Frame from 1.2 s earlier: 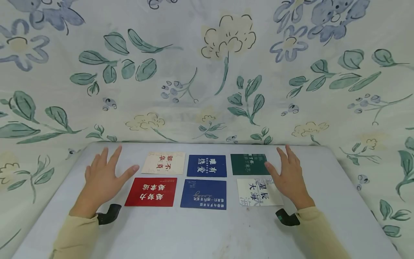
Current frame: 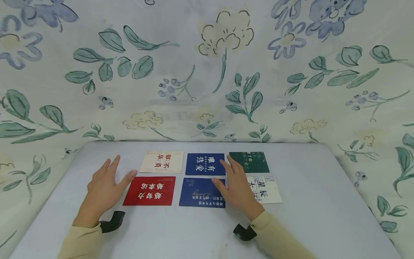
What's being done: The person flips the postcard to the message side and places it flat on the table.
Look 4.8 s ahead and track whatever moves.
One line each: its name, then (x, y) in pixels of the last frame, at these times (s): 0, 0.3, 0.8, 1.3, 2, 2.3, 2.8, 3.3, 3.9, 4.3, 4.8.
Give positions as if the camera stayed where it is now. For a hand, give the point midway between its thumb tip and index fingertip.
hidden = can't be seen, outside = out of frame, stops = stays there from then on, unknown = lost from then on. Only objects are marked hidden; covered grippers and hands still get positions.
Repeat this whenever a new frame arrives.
red postcard with white lettering: (150, 191) (150, 191) (150, 191) (150, 191) (150, 191) (150, 190) (150, 190) (151, 189) (149, 186) (148, 184) (148, 182)
left hand: (119, 164) (118, 165) (121, 169) (124, 174) (128, 178) (129, 180) (132, 183) (129, 181) (121, 178) (118, 178) (117, 176)
right hand: (207, 168) (195, 172) (178, 177) (164, 179) (156, 184) (156, 185) (156, 184) (160, 183) (161, 180) stops

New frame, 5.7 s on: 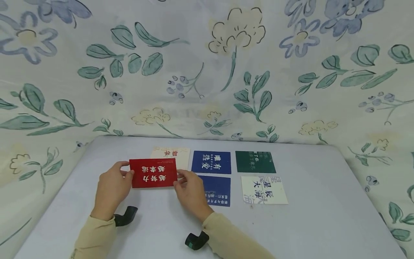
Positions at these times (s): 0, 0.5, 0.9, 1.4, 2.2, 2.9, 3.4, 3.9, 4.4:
red postcard with white lettering: (153, 173) (152, 171) (152, 171) (152, 171) (150, 173) (150, 177) (151, 180) (154, 183) (155, 186)
left hand: (122, 167) (120, 169) (117, 167) (117, 167) (117, 169) (120, 172) (120, 176) (122, 178) (126, 179)

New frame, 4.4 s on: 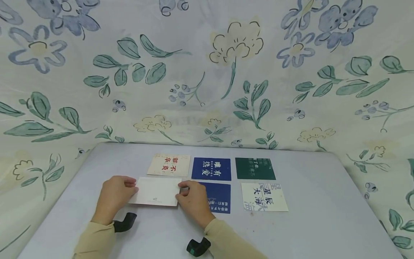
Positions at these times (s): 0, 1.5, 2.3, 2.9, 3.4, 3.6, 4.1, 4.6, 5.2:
left hand: (127, 185) (127, 186) (125, 180) (130, 175) (136, 165) (138, 162) (142, 158) (141, 159) (144, 162)
right hand: (168, 189) (169, 189) (170, 182) (170, 175) (170, 169) (171, 166) stops

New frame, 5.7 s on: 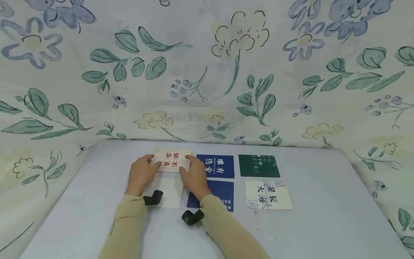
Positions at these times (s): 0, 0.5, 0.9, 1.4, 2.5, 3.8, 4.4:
cream postcard with red lettering: (171, 160) (170, 158) (169, 156) (168, 154) stops
left hand: (147, 159) (146, 158) (144, 156) (140, 154) (139, 154) stops

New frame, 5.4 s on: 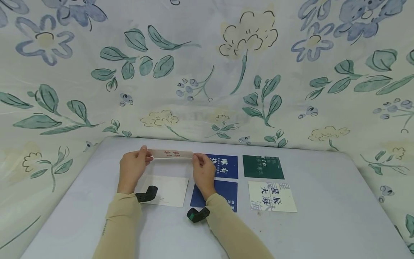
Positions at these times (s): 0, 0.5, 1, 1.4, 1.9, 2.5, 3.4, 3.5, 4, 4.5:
cream postcard with red lettering: (170, 153) (170, 156) (168, 156) (168, 156) (170, 158) (170, 158) (171, 160) stops
left hand: (139, 150) (138, 150) (137, 151) (138, 152) (140, 154) (141, 155) (142, 158) (143, 158) stops
right hand: (184, 154) (183, 153) (181, 156) (180, 157) (180, 159) (180, 159) (180, 161) stops

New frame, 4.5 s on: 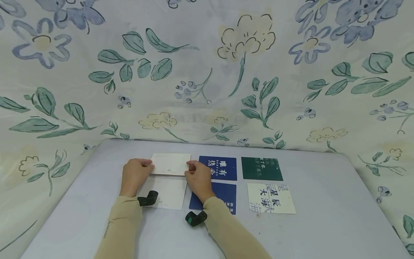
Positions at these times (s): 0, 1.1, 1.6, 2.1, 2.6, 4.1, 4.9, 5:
left hand: (142, 163) (142, 162) (141, 158) (144, 156) (149, 154) (175, 158) (187, 163) (187, 164)
right hand: (177, 166) (176, 167) (174, 165) (174, 162) (174, 159) (208, 151) (217, 156) (217, 157)

